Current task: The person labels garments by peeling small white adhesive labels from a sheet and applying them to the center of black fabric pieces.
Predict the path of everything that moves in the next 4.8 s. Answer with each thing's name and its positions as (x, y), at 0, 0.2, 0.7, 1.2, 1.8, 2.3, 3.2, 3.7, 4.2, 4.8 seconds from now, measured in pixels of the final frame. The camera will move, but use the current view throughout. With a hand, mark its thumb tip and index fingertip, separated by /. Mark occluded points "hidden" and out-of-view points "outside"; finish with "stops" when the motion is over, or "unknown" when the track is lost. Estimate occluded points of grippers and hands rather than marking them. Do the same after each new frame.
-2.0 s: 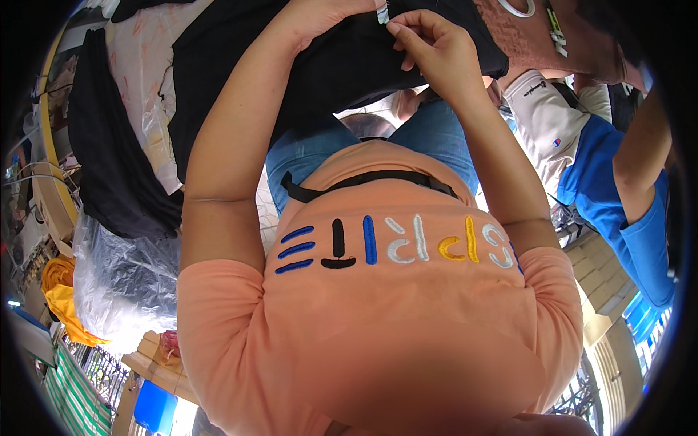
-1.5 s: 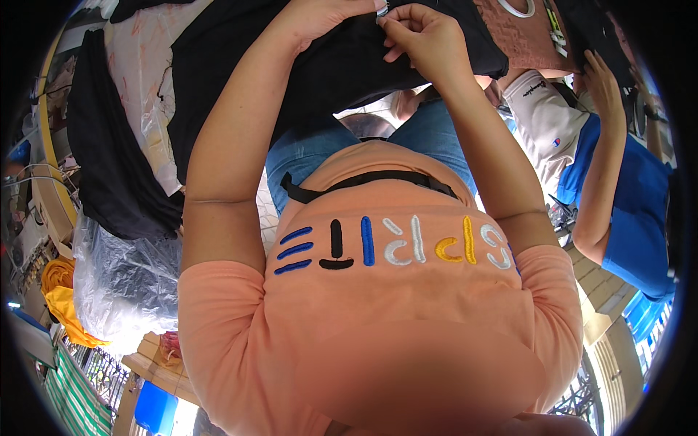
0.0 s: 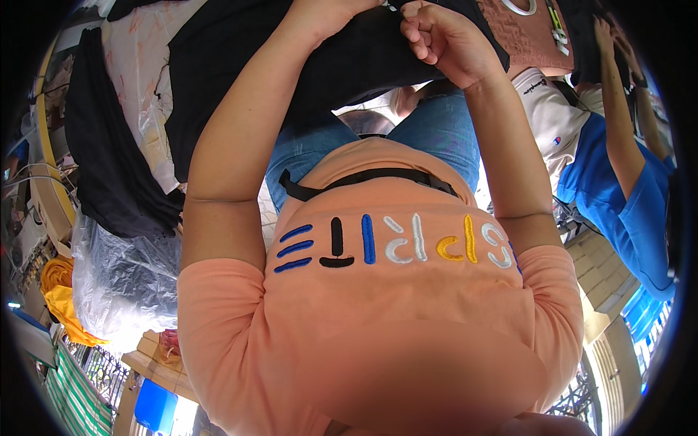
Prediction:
right hand: (417, 12)/(406, 17) (436, 5)/(427, 7) (435, 16)/(433, 18) (407, 6)/(402, 6) (415, 9)/(413, 12) (459, 49)/(448, 49) (408, 14)/outside (410, 13)/(409, 2) (399, 12)/(397, 5) (417, 28)/(411, 25)

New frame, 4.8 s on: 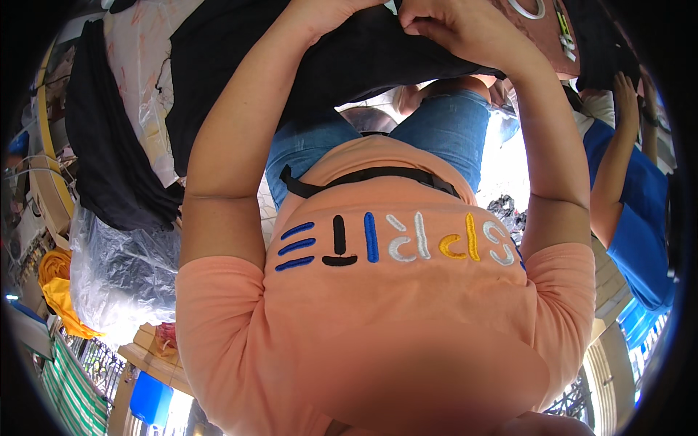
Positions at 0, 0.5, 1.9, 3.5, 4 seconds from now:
right hand: (422, 28)/(416, 24) (455, 13)/(446, 3) (444, 8)/outside unknown

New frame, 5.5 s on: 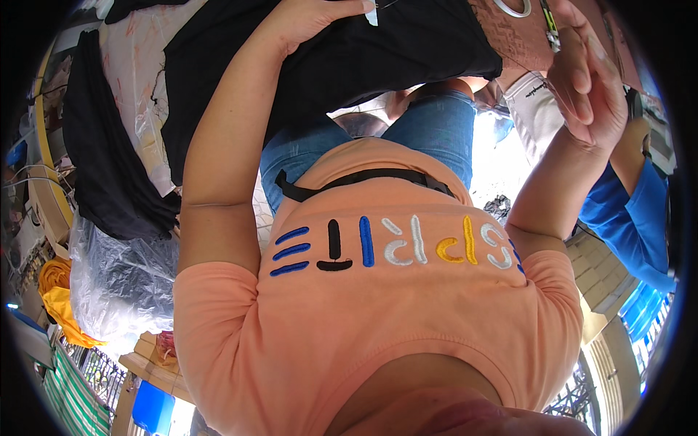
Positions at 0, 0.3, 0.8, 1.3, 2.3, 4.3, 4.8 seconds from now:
right hand: (594, 39)/(558, 8) (602, 85)/(573, 42) (461, 18)/outside (387, 22)/(377, 12) (387, 19)/(373, 7) unknown

